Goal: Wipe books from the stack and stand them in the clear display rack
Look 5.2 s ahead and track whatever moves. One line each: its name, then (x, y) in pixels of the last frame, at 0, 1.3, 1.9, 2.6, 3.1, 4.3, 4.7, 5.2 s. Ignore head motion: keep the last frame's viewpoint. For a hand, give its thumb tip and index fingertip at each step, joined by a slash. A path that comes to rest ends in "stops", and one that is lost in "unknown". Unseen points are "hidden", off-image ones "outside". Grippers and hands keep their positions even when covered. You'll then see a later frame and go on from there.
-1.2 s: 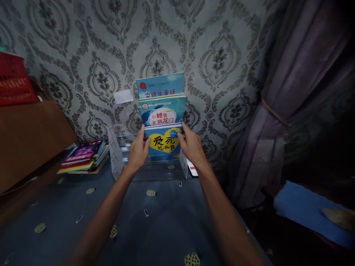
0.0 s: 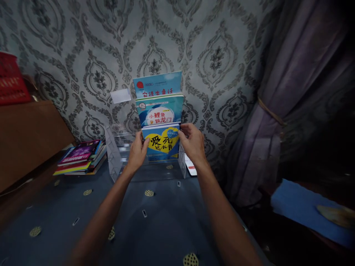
purple and pink book: (80, 152) (80, 152) (80, 152) (80, 152) (80, 152) (75, 154) (77, 155) (74, 169)
left hand: (148, 139)/(147, 133) (150, 140)/(153, 142) (151, 141)/(151, 142) (152, 143)/(151, 142) (152, 143)/(149, 143) (93, 156)/(86, 150) (86, 161)/(84, 158) (78, 185)/(81, 180)
right hand: (178, 131)/(177, 126) (176, 139)/(176, 143) (175, 143)/(176, 144) (174, 144)/(173, 143) (174, 144)/(172, 144) (180, 135)/(184, 139) (158, 193)/(156, 196) (153, 210)/(150, 214)

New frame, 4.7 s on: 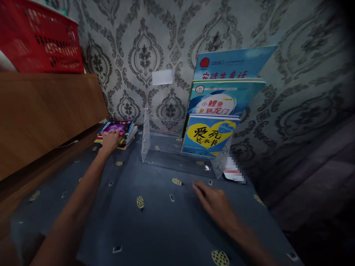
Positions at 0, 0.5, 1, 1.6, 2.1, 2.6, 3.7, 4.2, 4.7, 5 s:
purple and pink book: (116, 129) (115, 142) (117, 168) (119, 172) (140, 189) (184, 203) (206, 203) (204, 201) (201, 200) (204, 202)
left hand: (121, 137)/(120, 134) (116, 156)/(117, 152) (125, 182)/(123, 177) (122, 161)/(119, 156) (126, 183)/(118, 180) (157, 205)/(155, 200) (180, 189)/(180, 186) (184, 188)/(185, 184) (175, 174)/(181, 167) (173, 174)/(178, 164)
right hand: (195, 186)/(189, 188) (186, 200)/(181, 202) (187, 199)/(181, 202) (186, 199)/(181, 201) (191, 195)/(185, 196) (200, 189)/(194, 187) (187, 196)/(181, 186) (210, 198)/(210, 186) (209, 198)/(206, 186) (179, 192)/(172, 183)

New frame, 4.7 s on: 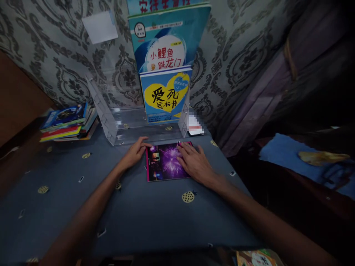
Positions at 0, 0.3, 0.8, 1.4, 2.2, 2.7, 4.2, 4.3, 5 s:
purple and pink book: (170, 161) (173, 161) (173, 160) (173, 161) (173, 162) (173, 177) (172, 165) stops
left hand: (146, 147)/(150, 138) (144, 147)/(147, 136) (145, 148)/(149, 139) (146, 150)/(151, 143) (147, 151)/(152, 145) (157, 167)/(155, 161) (161, 157)/(161, 151) stops
right hand: (178, 156)/(176, 147) (152, 161)/(145, 155) (158, 185)/(142, 181) (180, 180)/(169, 171) (212, 181)/(199, 172) (201, 175)/(193, 166) (165, 158)/(157, 148) (165, 157)/(159, 147) (188, 164)/(181, 153)

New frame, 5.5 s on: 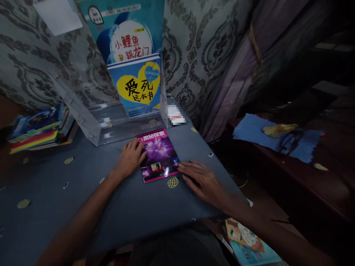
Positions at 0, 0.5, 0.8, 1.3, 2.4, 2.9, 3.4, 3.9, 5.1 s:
left hand: (146, 151)/(145, 144) (145, 151)/(145, 144) (144, 151)/(145, 144) (144, 152)/(145, 144) (144, 151)/(145, 144) (141, 148)/(136, 135) (139, 145)/(142, 142) (137, 146)/(134, 140) (154, 143)/(160, 141)
right hand: (184, 176)/(174, 170) (166, 146)/(161, 142) (163, 138)/(158, 130) (169, 133)/(168, 129) (161, 141)/(161, 142) (163, 140)/(163, 139) (163, 138)/(162, 136) (161, 143)/(163, 142) (172, 135)/(167, 128)

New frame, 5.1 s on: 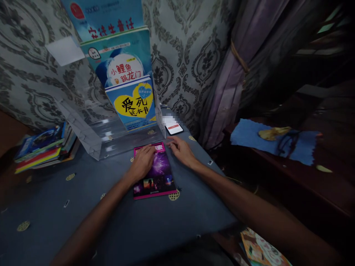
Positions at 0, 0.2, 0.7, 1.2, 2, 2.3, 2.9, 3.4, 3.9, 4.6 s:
left hand: (153, 154)/(158, 152) (154, 152)/(162, 150) (155, 153)/(163, 150) (158, 154)/(164, 154) (162, 200)/(175, 202) (162, 202)/(174, 203) (168, 196)/(175, 202) (172, 189)/(177, 192) (176, 198)/(178, 194) (171, 198)/(176, 196)
right hand: (169, 145)/(165, 139) (170, 145)/(165, 135) (168, 148)/(161, 136) (169, 149)/(161, 137) (168, 149)/(160, 139) (174, 173)/(163, 165) (177, 193)/(166, 186) (181, 182)/(167, 178) (185, 186)/(173, 184) (185, 188)/(171, 182)

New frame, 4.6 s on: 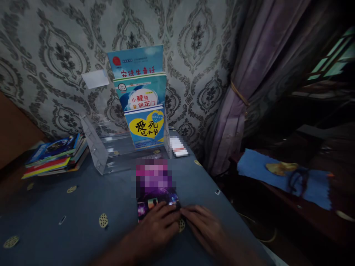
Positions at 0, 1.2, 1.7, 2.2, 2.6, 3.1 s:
right hand: (190, 218)/(176, 209) (180, 218)/(170, 217) (144, 227)/(143, 222) (151, 217)/(143, 214) (156, 184)/(153, 173) (157, 180)/(157, 168)

